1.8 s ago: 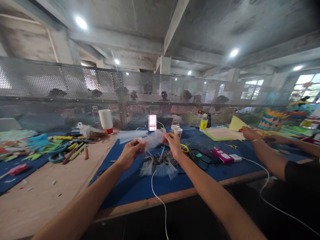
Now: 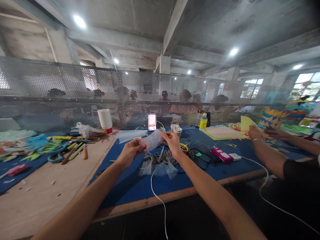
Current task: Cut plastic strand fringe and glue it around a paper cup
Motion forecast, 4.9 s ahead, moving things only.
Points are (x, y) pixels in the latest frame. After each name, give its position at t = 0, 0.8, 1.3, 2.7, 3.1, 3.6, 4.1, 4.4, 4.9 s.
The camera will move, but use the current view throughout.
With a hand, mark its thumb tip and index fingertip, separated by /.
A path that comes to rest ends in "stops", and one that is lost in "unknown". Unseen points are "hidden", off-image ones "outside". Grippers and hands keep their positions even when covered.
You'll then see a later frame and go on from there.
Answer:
right hand: (162, 133)/(163, 135) (161, 134)/(163, 135) (160, 135)/(161, 137) (156, 140)/(158, 139) stops

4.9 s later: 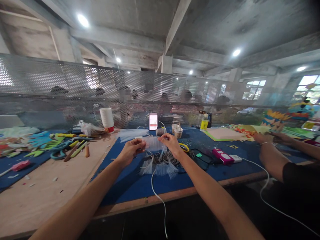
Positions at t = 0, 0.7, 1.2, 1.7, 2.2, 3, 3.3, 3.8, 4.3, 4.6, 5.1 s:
translucent plastic strand fringe strip: (153, 143) (152, 146) (151, 150) (150, 151) (148, 143) (149, 145) (148, 144) (146, 142) (142, 140) (142, 140) (137, 137)
scissors with red and yellow handles: (183, 147) (183, 147) (183, 147) (183, 147) (183, 147) (183, 147) (183, 147) (175, 146) (175, 144) (176, 138) (152, 143)
left hand: (147, 143)/(144, 144) (148, 146)/(147, 146) (152, 151)/(154, 147) (152, 151)/(154, 145) (149, 146)/(148, 144) (152, 149)/(152, 146) (151, 147)/(151, 146) (148, 143)/(146, 143) (144, 141)/(142, 141) (143, 140)/(140, 140) (140, 138)/(137, 137)
right hand: (158, 138)/(161, 139) (157, 141)/(158, 141) (151, 146)/(153, 144) (151, 146)/(151, 143) (151, 145)/(153, 143) (153, 143)/(153, 143) (153, 143)/(153, 143) (177, 146)/(178, 143) (180, 144)/(181, 142) (179, 134)/(176, 138) (152, 140)/(154, 144)

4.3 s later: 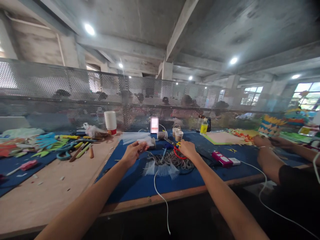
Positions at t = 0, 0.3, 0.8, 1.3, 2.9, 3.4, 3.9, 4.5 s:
translucent plastic strand fringe strip: (146, 142) (145, 142) (141, 139) (151, 143) (152, 146) (139, 136) (143, 136) (145, 138)
scissors with red and yellow handles: (177, 146) (178, 139) (160, 143) (163, 142) (161, 145) (157, 147) (156, 148) (155, 150)
left hand: (147, 143)/(145, 143) (146, 142)/(143, 142) (143, 140)/(140, 139) (152, 146)/(150, 145) (153, 149)/(152, 149) (139, 137)/(136, 137) (143, 138)/(141, 137) (145, 140)/(142, 139)
right hand: (181, 146)/(181, 145) (180, 137)/(177, 141) (155, 142)/(156, 146) (155, 146)/(160, 144) (153, 150)/(159, 148) (152, 151)/(157, 151) unknown

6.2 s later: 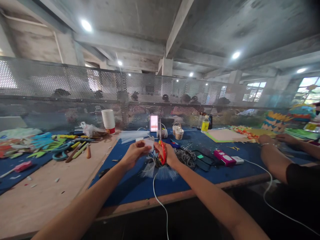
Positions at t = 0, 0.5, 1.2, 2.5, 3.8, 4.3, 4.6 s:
translucent plastic strand fringe strip: (149, 143) (152, 148) (151, 143) (149, 143) (149, 142) (143, 141) (139, 136)
left hand: (152, 147)/(150, 144) (155, 156)/(154, 145) (151, 146)/(149, 146) (150, 146)/(148, 144) (150, 144)/(147, 143) (143, 140)/(139, 140) (139, 137)/(134, 137)
right hand: (154, 143)/(155, 150) (151, 149)/(154, 148) (156, 142)/(158, 144) (152, 147)/(155, 148) (153, 147)/(157, 148) (152, 147)/(158, 149) (154, 150)/(160, 149)

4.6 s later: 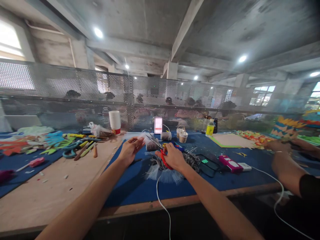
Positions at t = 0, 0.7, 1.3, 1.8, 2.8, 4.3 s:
right hand: (158, 152)/(164, 152) (157, 154)/(164, 152) (156, 156)/(163, 156) (155, 156)/(162, 158) (155, 155)/(162, 158) (155, 155)/(161, 160)

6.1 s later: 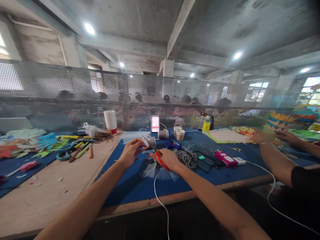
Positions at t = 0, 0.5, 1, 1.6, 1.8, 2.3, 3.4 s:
scissors with red and yellow handles: (155, 151) (155, 152) (155, 152) (156, 151) (157, 151) (169, 142) (179, 148)
left hand: (145, 141)/(143, 141) (146, 142)/(143, 143) (147, 142)/(144, 143) (147, 142)/(144, 142) (147, 142)/(144, 141) (146, 141)/(145, 141) (152, 145)/(151, 147)
right hand: (151, 154)/(156, 158) (150, 154)/(156, 161) (150, 155)/(156, 162) (150, 155)/(156, 162) (151, 154)/(157, 159) (164, 145)/(172, 145) (149, 143)/(148, 143)

